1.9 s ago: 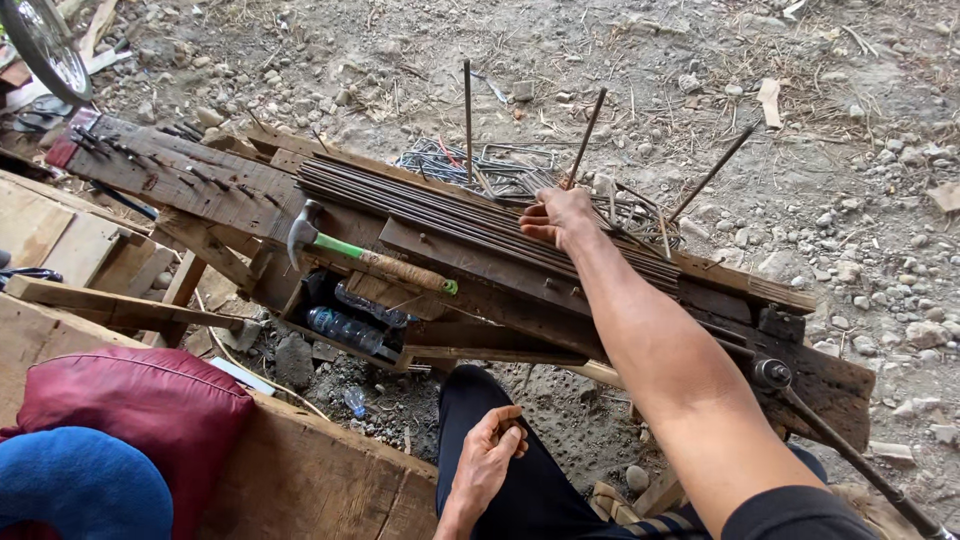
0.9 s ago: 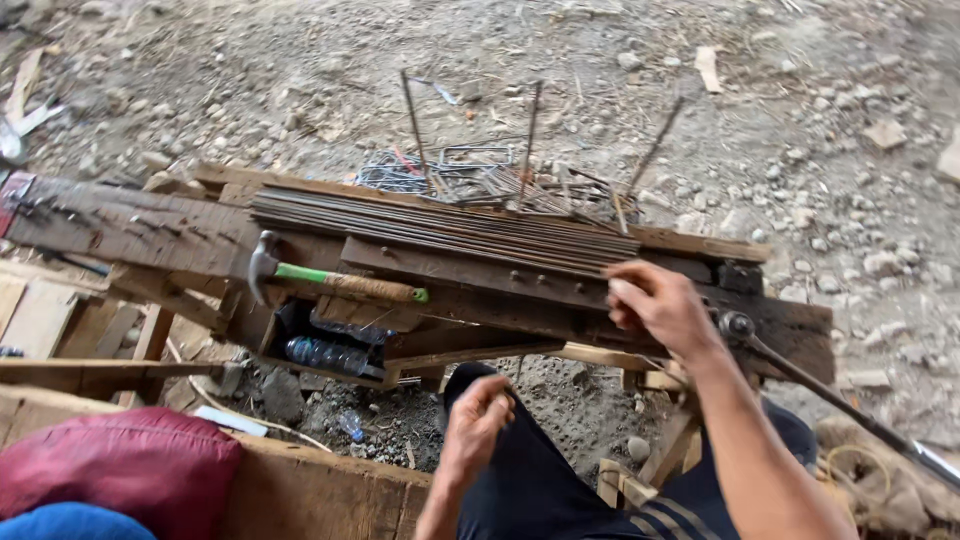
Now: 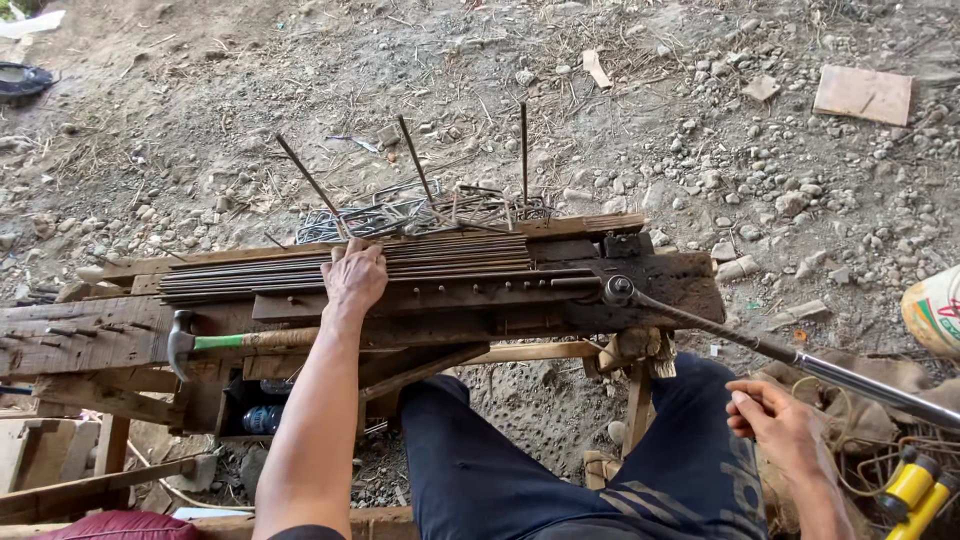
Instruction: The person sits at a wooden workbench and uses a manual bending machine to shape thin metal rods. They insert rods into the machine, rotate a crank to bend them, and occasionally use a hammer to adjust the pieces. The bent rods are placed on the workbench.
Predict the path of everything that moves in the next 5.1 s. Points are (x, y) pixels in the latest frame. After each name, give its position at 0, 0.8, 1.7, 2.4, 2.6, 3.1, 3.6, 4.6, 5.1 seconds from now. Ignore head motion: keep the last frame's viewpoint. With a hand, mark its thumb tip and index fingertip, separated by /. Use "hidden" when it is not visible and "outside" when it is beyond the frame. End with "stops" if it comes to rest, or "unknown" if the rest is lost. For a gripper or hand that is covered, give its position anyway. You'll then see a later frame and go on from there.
claw hammer with green handle: (243, 342) (243, 342) (243, 342) (243, 342) (243, 342) (243, 342) (243, 342) (268, 336) (782, 326)
metal bending lever with chrome grip: (787, 355) (787, 355) (787, 355) (787, 355) (787, 355) (785, 352) (739, 218) (613, 175) (559, 156)
long thin metal rod: hidden (361, 264) (508, 279) (578, 311) (598, 338) (589, 299) (552, 300) (583, 346) (597, 367)
left hand: (380, 256)/(382, 247) (386, 261)/(387, 256) (465, 277)/(478, 280) (568, 373)/(569, 366) (579, 414)/(579, 435) (578, 458)/(581, 450) (518, 517)/(523, 514) outside (507, 502)/(514, 503)
right hand: (739, 395)/(729, 387) (751, 391)/(741, 385) (723, 341)/(717, 325) (590, 393)/(589, 402) (586, 377)/(585, 384) (708, 332)/(694, 332) (562, 277)/(553, 267) (325, 378)/(341, 376) (774, 372)/(770, 386)

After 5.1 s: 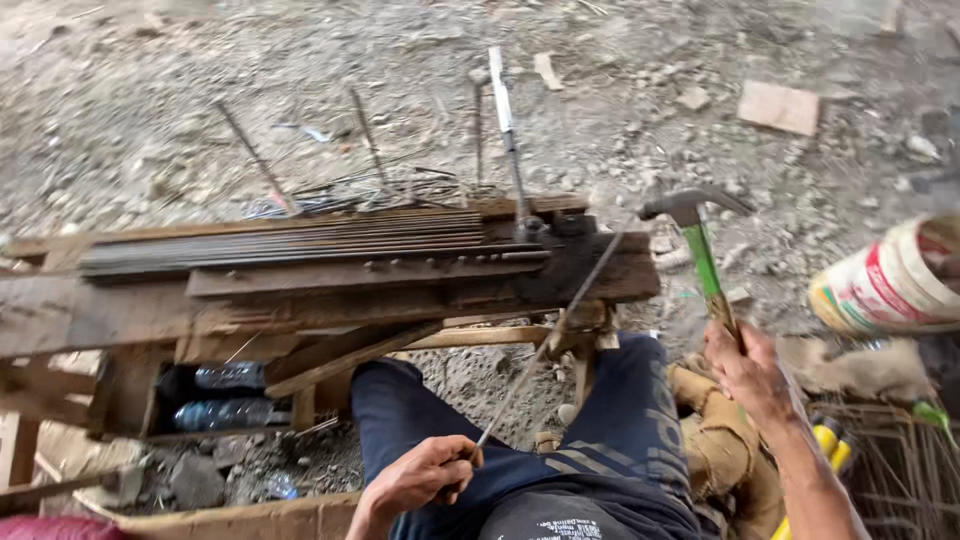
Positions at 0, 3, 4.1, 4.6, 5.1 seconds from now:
claw hammer with green handle: (710, 285) (700, 276) (615, 358) (720, 319) (715, 286)
long thin metal rod: (552, 336) (507, 367) (594, 373) (689, 289) (683, 262)
left hand: (471, 469)/(478, 470) (388, 508)/(396, 520) (365, 393)/(382, 349) unknown
right hand: (705, 329)/(703, 343) (698, 315)/(687, 336) (640, 390)/(651, 386) (695, 377)/(714, 385) (688, 346)/(704, 352)

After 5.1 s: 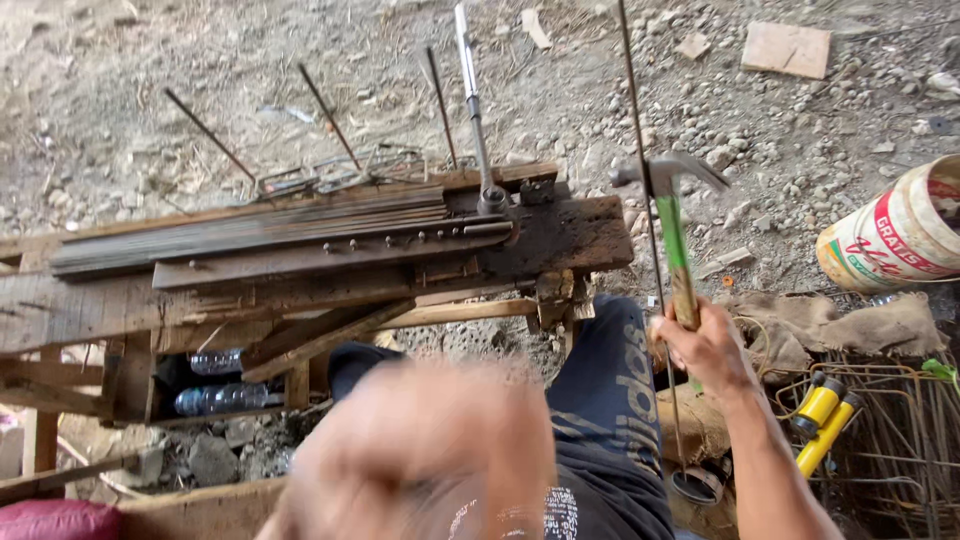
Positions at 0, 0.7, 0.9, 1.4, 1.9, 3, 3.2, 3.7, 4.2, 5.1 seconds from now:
claw hammer with green handle: (677, 258) (639, 214) (674, 263) (710, 221) (668, 225) (677, 288) (689, 331) (691, 342) (723, 248) (677, 290)
long thin metal rod: (651, 233) (550, 214) (507, 313) (493, 330) (494, 320) (520, 317) (531, 329) (540, 313) (544, 283) (546, 302)
right hand: (655, 320)/(671, 326) (603, 241)/(608, 240) (661, 295)/(654, 308) (688, 269)/(665, 287) (659, 273)/(648, 286) (673, 315)/(659, 337) (689, 355)/(676, 377) (689, 363)/(675, 383) (697, 293)/(676, 302) (672, 319)/(659, 337)

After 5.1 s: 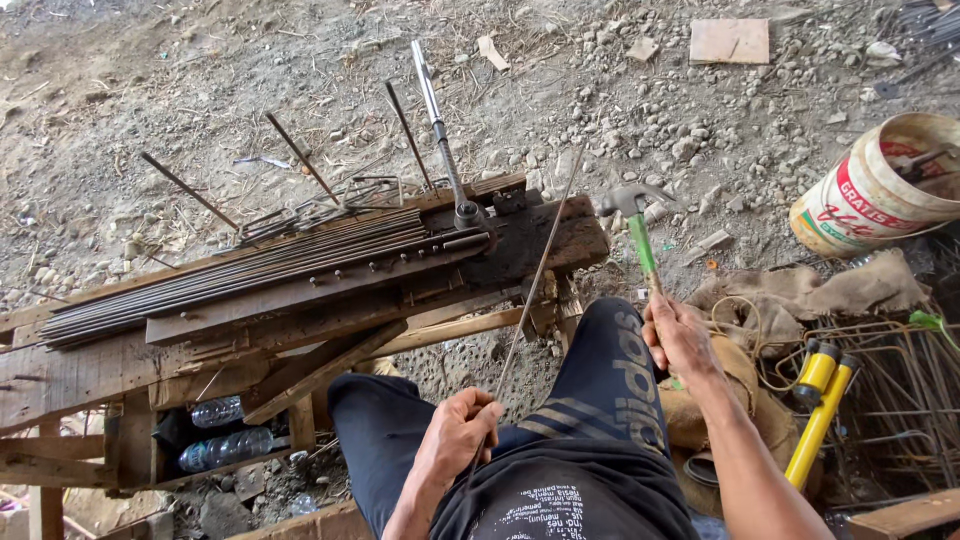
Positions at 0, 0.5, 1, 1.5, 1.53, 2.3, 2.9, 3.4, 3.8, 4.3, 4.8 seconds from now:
claw hammer with green handle: (650, 270) (659, 275) (599, 254) (311, 309) (292, 316) (148, 372) stops
long thin metal rod: (530, 300) (542, 253) (519, 293) (518, 292) (515, 295) (492, 306) (599, 317) (557, 342) (388, 285) (341, 271) (302, 277)
left hand: (499, 405)/(499, 416) (489, 370)/(484, 381) (489, 372)/(490, 380) (483, 402)/(492, 391) (480, 403)/(490, 392) (462, 408)/(470, 410) (428, 447)/(450, 436) unknown
right hand: (652, 300)/(643, 320) (662, 306)/(651, 327) (609, 281)/(617, 311) (361, 328)/(343, 301) (335, 333)/(317, 308) (225, 376)/(189, 352) (753, 199)/(761, 194) (741, 207)/(746, 201) (576, 220)/(579, 215) (518, 230)/(521, 225) (506, 227)/(507, 228)

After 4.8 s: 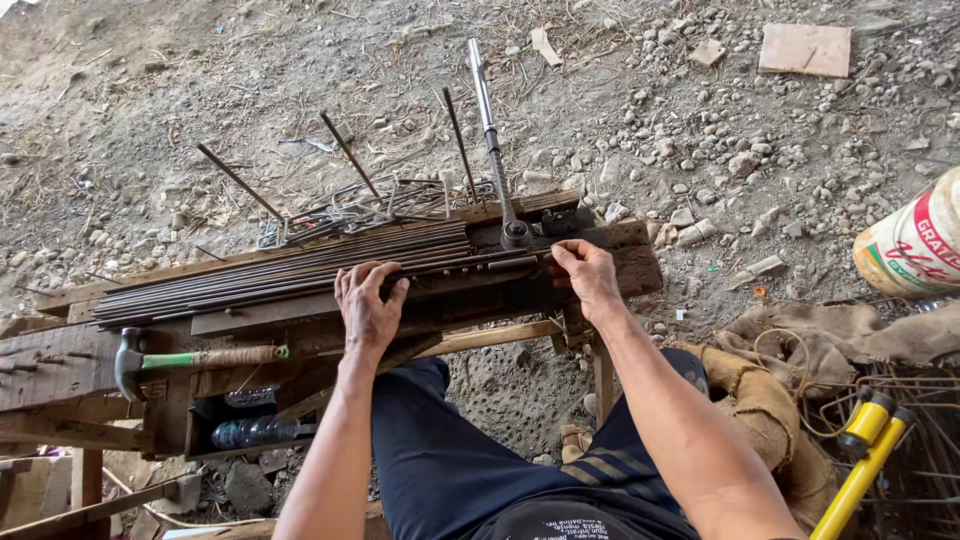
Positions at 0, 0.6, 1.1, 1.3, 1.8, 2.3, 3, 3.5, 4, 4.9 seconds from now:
metal bending lever with chrome grip: (492, 139) (492, 139) (492, 139) (492, 139) (492, 139) (492, 139) (595, 142) (667, 167) (685, 172) (746, 350)
long thin metal rod: (345, 282) (344, 287) (345, 286) (340, 285) (337, 284) (334, 287) (337, 285) (344, 283) (328, 287) (328, 294)
right hand: (556, 248)/(556, 247) (550, 250)/(551, 250) (550, 249)/(550, 250) (550, 249)/(550, 250) (559, 242)/(554, 245) (517, 184)/(498, 178) (587, 159)/(585, 162) (673, 169)/(680, 173) (694, 148)/(702, 153) (716, 354)/(751, 366)

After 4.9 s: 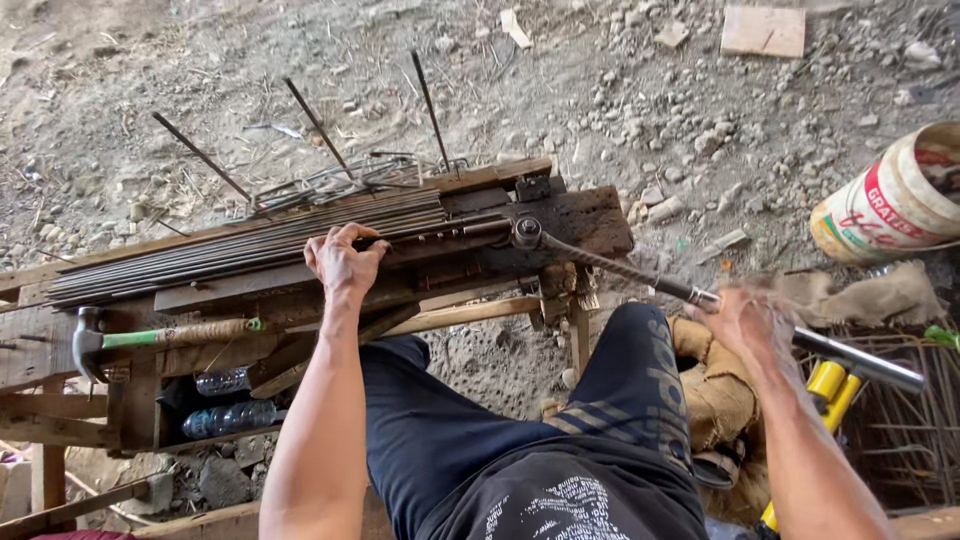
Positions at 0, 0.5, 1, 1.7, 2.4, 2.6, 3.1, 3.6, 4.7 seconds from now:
metal bending lever with chrome grip: (713, 301) (709, 288) (734, 223) (574, 106) (470, 106) stops
long thin metal rod: (300, 264) (304, 258) (303, 256) (306, 259) (309, 258) (308, 254) (389, 178) (584, 91) (645, 224)
left hand: (385, 242)/(377, 238) (384, 244)/(377, 239) (379, 247)/(380, 245) (377, 240)/(377, 242) (378, 248)/(380, 249) (375, 242)/(374, 243) (406, 179)/(422, 167) (538, 205)/(543, 195) (356, 285)/(361, 273)
right hand: (685, 309)/(718, 319) (691, 307)/(717, 302) (681, 260)/(699, 207) (657, 285)/(668, 255) (610, 312)/(606, 297) (605, 304)/(597, 292) (558, 291)/(544, 282) (636, 232)/(619, 219) (657, 227)/(654, 225)

